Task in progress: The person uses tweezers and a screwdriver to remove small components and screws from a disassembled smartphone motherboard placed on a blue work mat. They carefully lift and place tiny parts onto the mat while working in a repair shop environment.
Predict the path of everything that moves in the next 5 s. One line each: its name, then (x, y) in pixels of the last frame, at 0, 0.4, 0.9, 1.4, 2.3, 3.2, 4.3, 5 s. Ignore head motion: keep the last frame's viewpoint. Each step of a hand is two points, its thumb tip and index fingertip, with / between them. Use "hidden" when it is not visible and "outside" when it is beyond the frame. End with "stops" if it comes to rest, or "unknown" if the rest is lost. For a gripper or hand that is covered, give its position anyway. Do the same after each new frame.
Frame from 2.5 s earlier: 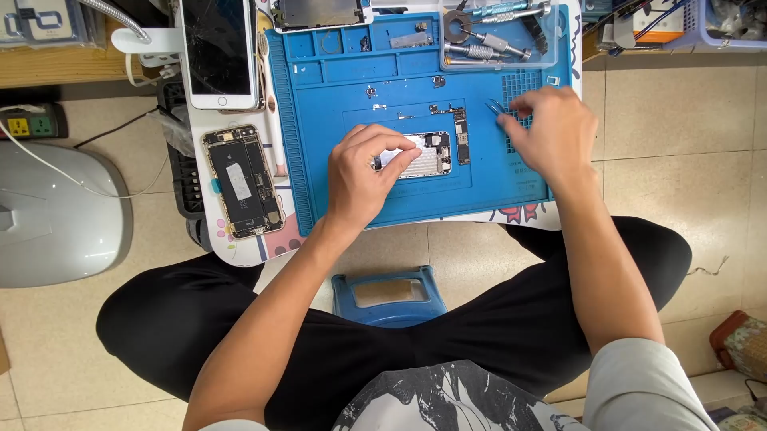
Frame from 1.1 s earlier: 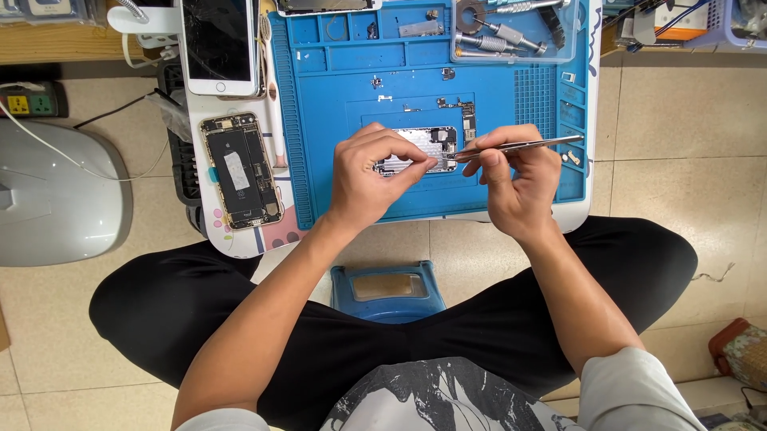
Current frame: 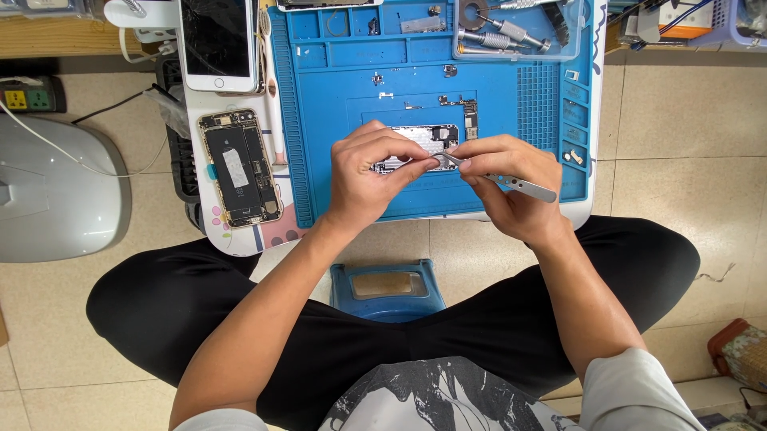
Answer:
curved metal tweezers: (499, 178) (497, 180) (495, 178) (495, 176) (500, 171) (529, 110) (453, 136) (450, 136)
left hand: (437, 159)/(429, 157) (437, 159)/(429, 157) (435, 159)/(429, 155) (438, 158)/(433, 154) (447, 164)/(443, 152) (409, 166)/(410, 141) (406, 165)/(397, 138) (407, 166)/(397, 140)
right hand: (460, 163)/(457, 171) (458, 163)/(455, 173) (457, 162)/(452, 172) (459, 162)/(453, 168) (468, 159)/(463, 164) (514, 103)/(510, 100) (436, 130)/(433, 131) (431, 129)/(428, 132)

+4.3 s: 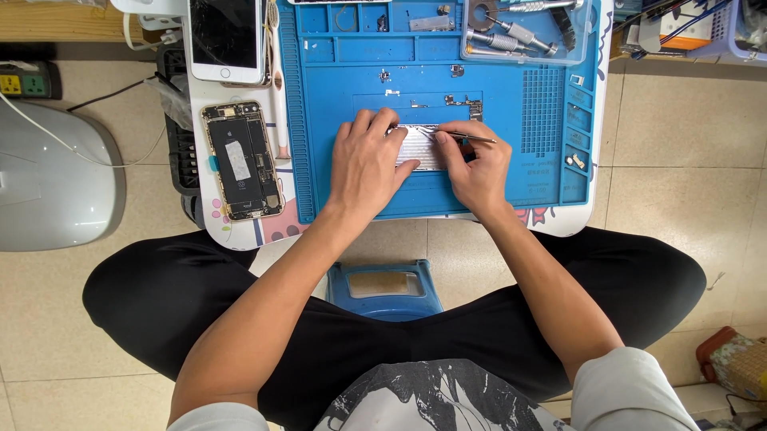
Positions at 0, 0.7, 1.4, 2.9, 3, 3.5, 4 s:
curved metal tweezers: (459, 135) (456, 136) (454, 136) (549, 111) (561, 110) (516, 113) (524, 106)
left hand: (410, 163)/(403, 136) (412, 165)/(402, 138) (411, 165)/(402, 139) (411, 165)/(404, 137) (412, 164)/(406, 135) (433, 175)/(435, 132) (435, 173)/(439, 136)
right hand: (442, 129)/(439, 130) (438, 128)/(435, 130) (436, 131)/(433, 131) (535, 99)/(533, 96) (547, 95)/(546, 91) (544, 114)/(540, 110) (530, 117)/(531, 116)

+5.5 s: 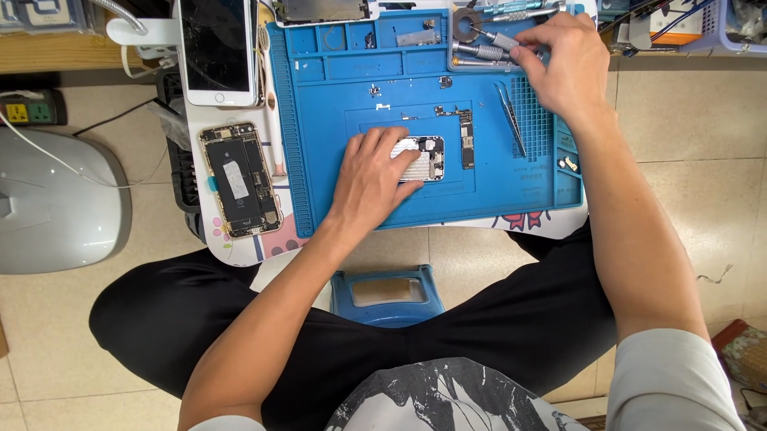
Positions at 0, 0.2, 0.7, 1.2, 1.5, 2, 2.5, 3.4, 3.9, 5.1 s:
silver precision screwdriver: (506, 43) (519, 37) (479, 119) (474, 120) (473, 122) (464, 113) (445, 123) (438, 130) (432, 135) hidden
right hand: (515, 47)/(519, 39) (525, 42)/(533, 33) (472, 118)/(476, 117) (457, 125)/(461, 119) (461, 126)/(459, 119) (450, 114)/(447, 111) (433, 127)/(431, 123) (426, 135)/(427, 128) (423, 137)/(425, 115) (429, 121)/(440, 122)

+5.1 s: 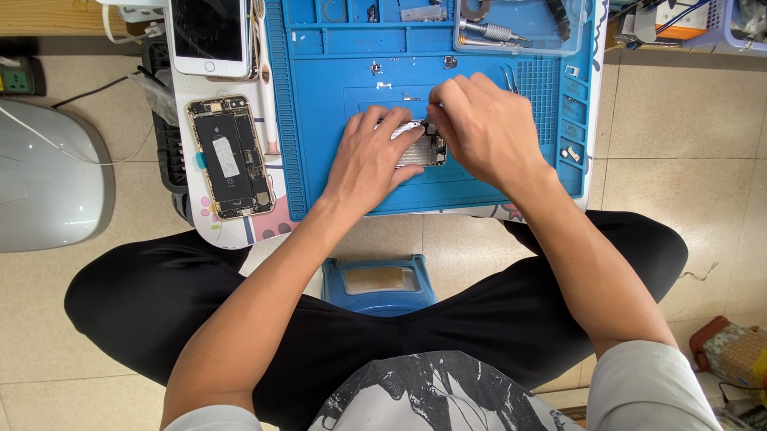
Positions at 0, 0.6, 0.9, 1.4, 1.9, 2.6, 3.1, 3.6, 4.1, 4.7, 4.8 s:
curved metal tweezers: (509, 80) (509, 80) (509, 80) (509, 80) (509, 80) (509, 80) (509, 80) (509, 80) (509, 80) (530, 91) (534, 93)
silver precision screwdriver: hidden hidden (434, 118) (434, 118) (434, 117) (442, 114) (444, 114) (530, 32) (523, 18) (518, 25) (518, 25)
right hand: (434, 101)/(445, 103) (440, 104)/(438, 93) (445, 112)/(438, 100) (434, 102)/(442, 99) (444, 103)/(440, 94) (439, 112)/(445, 106) (446, 119)/(446, 102) (516, 31)/(522, 17) (515, 19)/(519, 7) (516, 70)/(522, 73) (509, 103)/(524, 92)

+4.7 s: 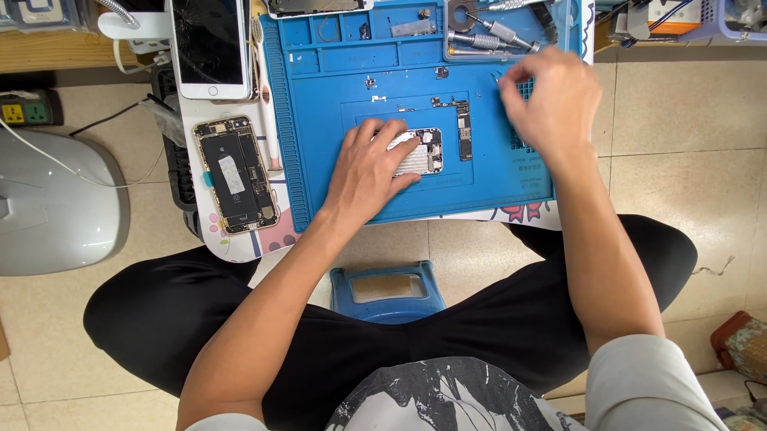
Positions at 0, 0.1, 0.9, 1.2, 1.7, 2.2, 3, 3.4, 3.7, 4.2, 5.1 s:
curved metal tweezers: (502, 102) (507, 102) (485, 138) (472, 120) (439, 127) (421, 135) (415, 139) stops
right hand: (505, 77)/(512, 79) (501, 108)/(515, 97) (475, 115)/(483, 108) (462, 112)/(458, 109) (438, 119)/(438, 126) (421, 126)/(427, 131) stops

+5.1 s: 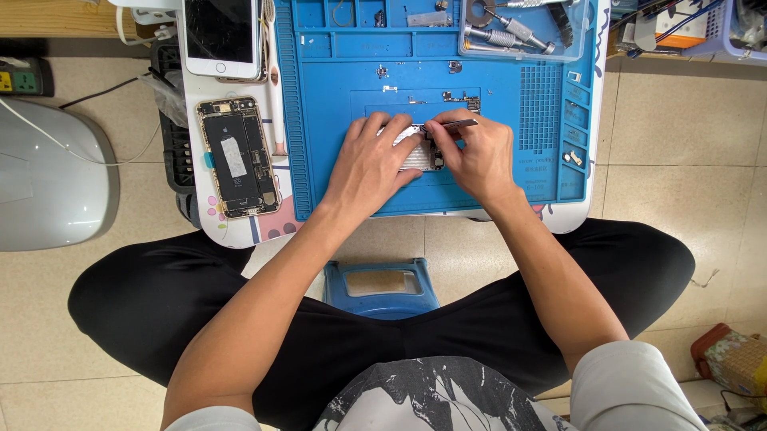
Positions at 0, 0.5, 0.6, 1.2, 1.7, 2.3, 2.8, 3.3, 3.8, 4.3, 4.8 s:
curved metal tweezers: (449, 126) (461, 122) (475, 119) (485, 120) (495, 124) (494, 141) (491, 144) (529, 120) (554, 104) (557, 101) (540, 128)
left hand: (414, 172)/(415, 142) (414, 173)/(417, 138) (417, 159)/(415, 130) (424, 137)/(426, 143) (422, 130)/(425, 130) (425, 131)/(426, 128) (424, 131)/(426, 131) (416, 148)/(422, 127) (420, 152)/(420, 138) stops
right hand: (431, 122)/(435, 128) (441, 115)/(440, 125) (448, 113)/(445, 128) (459, 117)/(451, 130) (459, 126)/(466, 116) (450, 132)/(455, 135) (448, 135)/(451, 142) (494, 109)/(497, 110) (531, 95)/(534, 90) (533, 93)/(537, 88) (538, 113)/(531, 105)

